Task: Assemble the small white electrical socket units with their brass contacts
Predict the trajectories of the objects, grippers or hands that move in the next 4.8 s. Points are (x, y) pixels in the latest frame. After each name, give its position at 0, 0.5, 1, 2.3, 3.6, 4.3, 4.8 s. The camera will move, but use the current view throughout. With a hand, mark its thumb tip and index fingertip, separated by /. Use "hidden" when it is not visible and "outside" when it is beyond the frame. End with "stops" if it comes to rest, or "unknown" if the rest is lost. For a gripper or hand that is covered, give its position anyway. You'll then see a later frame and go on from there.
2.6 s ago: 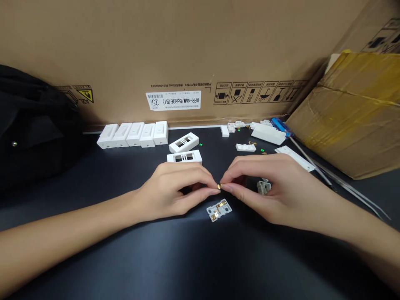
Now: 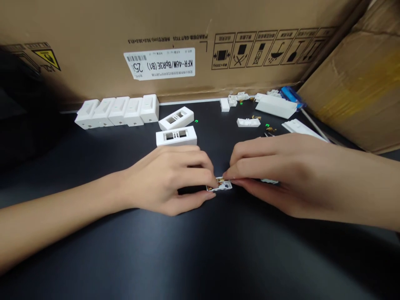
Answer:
left hand: (214, 192)/(214, 191) (214, 191)/(216, 190) (215, 189)/(214, 188) (215, 193)/(217, 187) (218, 192)/(221, 183) (221, 194)/(215, 183) (219, 191)/(219, 179)
right hand: (242, 177)/(239, 192) (250, 182)/(245, 198) (249, 186)/(235, 198) (242, 190)/(248, 202) (246, 192)/(241, 203) (246, 187)/(242, 202) (247, 188)/(239, 198)

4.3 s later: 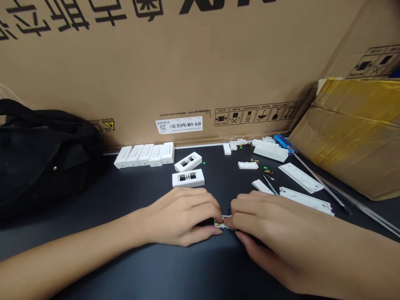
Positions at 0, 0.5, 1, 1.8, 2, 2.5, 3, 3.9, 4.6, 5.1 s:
left hand: (224, 235)/(219, 223) (222, 231)/(222, 220) (222, 230)/(224, 221) (217, 223)/(217, 222) (216, 223)/(215, 223) (214, 223)/(214, 223) (216, 223)/(213, 223) (219, 225)/(218, 221) (218, 222)/(218, 219) (198, 192)/(206, 195)
right hand: (246, 229)/(244, 245) (247, 230)/(241, 240) (246, 228)/(248, 241) (245, 227)/(243, 240) (248, 225)/(244, 239) (248, 225)/(244, 239) (247, 222)/(241, 236) (245, 223)/(245, 239) (252, 195)/(256, 207) (265, 170)/(289, 181)

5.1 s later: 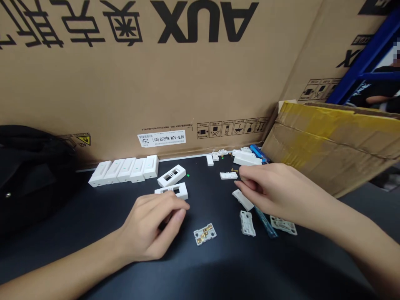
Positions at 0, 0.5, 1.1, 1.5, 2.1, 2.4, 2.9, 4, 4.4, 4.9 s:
small white socket cover plate: (242, 199) (241, 198) (235, 198) (232, 199) (227, 208) (228, 211) (225, 209) (218, 221) (218, 218) (212, 212)
left hand: (180, 209)/(187, 212) (158, 204)/(176, 204) (178, 215)/(191, 217) (184, 219)/(193, 224) (184, 219)/(193, 227) (184, 219)/(193, 227) (185, 218)/(193, 226) (185, 221)/(191, 229) stops
right hand: (242, 181)/(261, 191) (242, 194)/(252, 203) (229, 197)/(241, 201) (233, 199)/(238, 202) (229, 207)/(233, 213) (229, 213)/(232, 219) (230, 211)/(236, 219) (234, 217)/(237, 232) (229, 220)/(234, 233) (213, 217)/(223, 226)

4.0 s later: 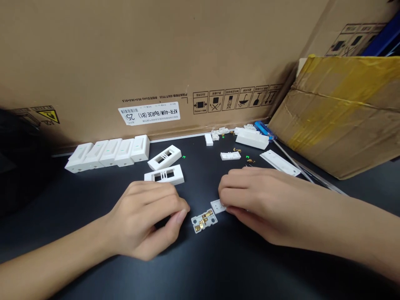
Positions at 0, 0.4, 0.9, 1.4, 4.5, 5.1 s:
small white socket cover plate: (219, 206) (219, 203) (212, 196) (211, 196) (226, 188) (226, 188)
left hand: (180, 208)/(188, 218) (180, 209)/(187, 219) (180, 208)/(187, 218) (180, 206)/(186, 216) (187, 216)/(194, 225) (187, 217)/(193, 225)
right hand: (238, 201)/(241, 217) (233, 204)/(239, 218) (214, 204)/(225, 211) (214, 201)/(224, 214) (246, 183)/(239, 178) (256, 184)/(257, 187)

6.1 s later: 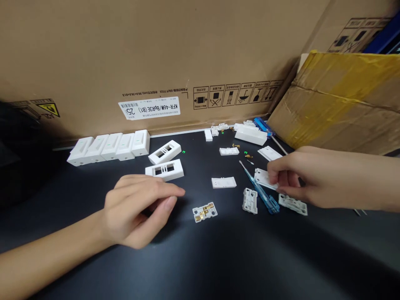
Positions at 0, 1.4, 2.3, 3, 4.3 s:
left hand: (170, 195)/(182, 197) (185, 191)/(197, 192) (177, 180)/(189, 181) (179, 184)/(187, 185) (171, 184)/(174, 196)
right hand: (285, 182)/(283, 192) (233, 176)/(222, 184) (227, 166)/(217, 165) (236, 172)/(184, 173) (238, 172)/(204, 178)

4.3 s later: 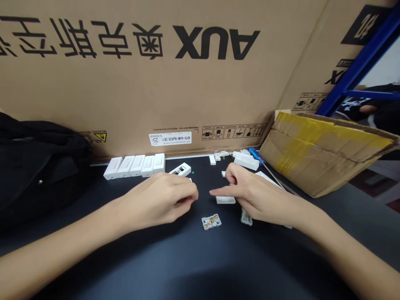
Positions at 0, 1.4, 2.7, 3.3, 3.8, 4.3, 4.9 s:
small brass contact: (211, 221) (211, 221) (211, 225) (210, 227) (211, 231) stops
white socket base with brass terminals: (211, 222) (211, 222) (212, 226) (210, 228) (211, 231) stops
small white socket cover plate: (226, 200) (226, 200) (225, 205) (227, 211) (228, 201) (227, 197) (219, 209)
left hand: (190, 194)/(191, 203) (185, 185)/(199, 193) (208, 241)/(211, 216) (209, 246)/(210, 220) (208, 241)/(201, 226) (209, 243)/(201, 229) (202, 245)/(202, 232)
right hand: (236, 190)/(211, 193) (221, 200)/(209, 186) (224, 212)/(215, 202) (222, 227)/(228, 212) (235, 209)/(221, 195) (229, 197)/(217, 189) (227, 208)/(218, 203)

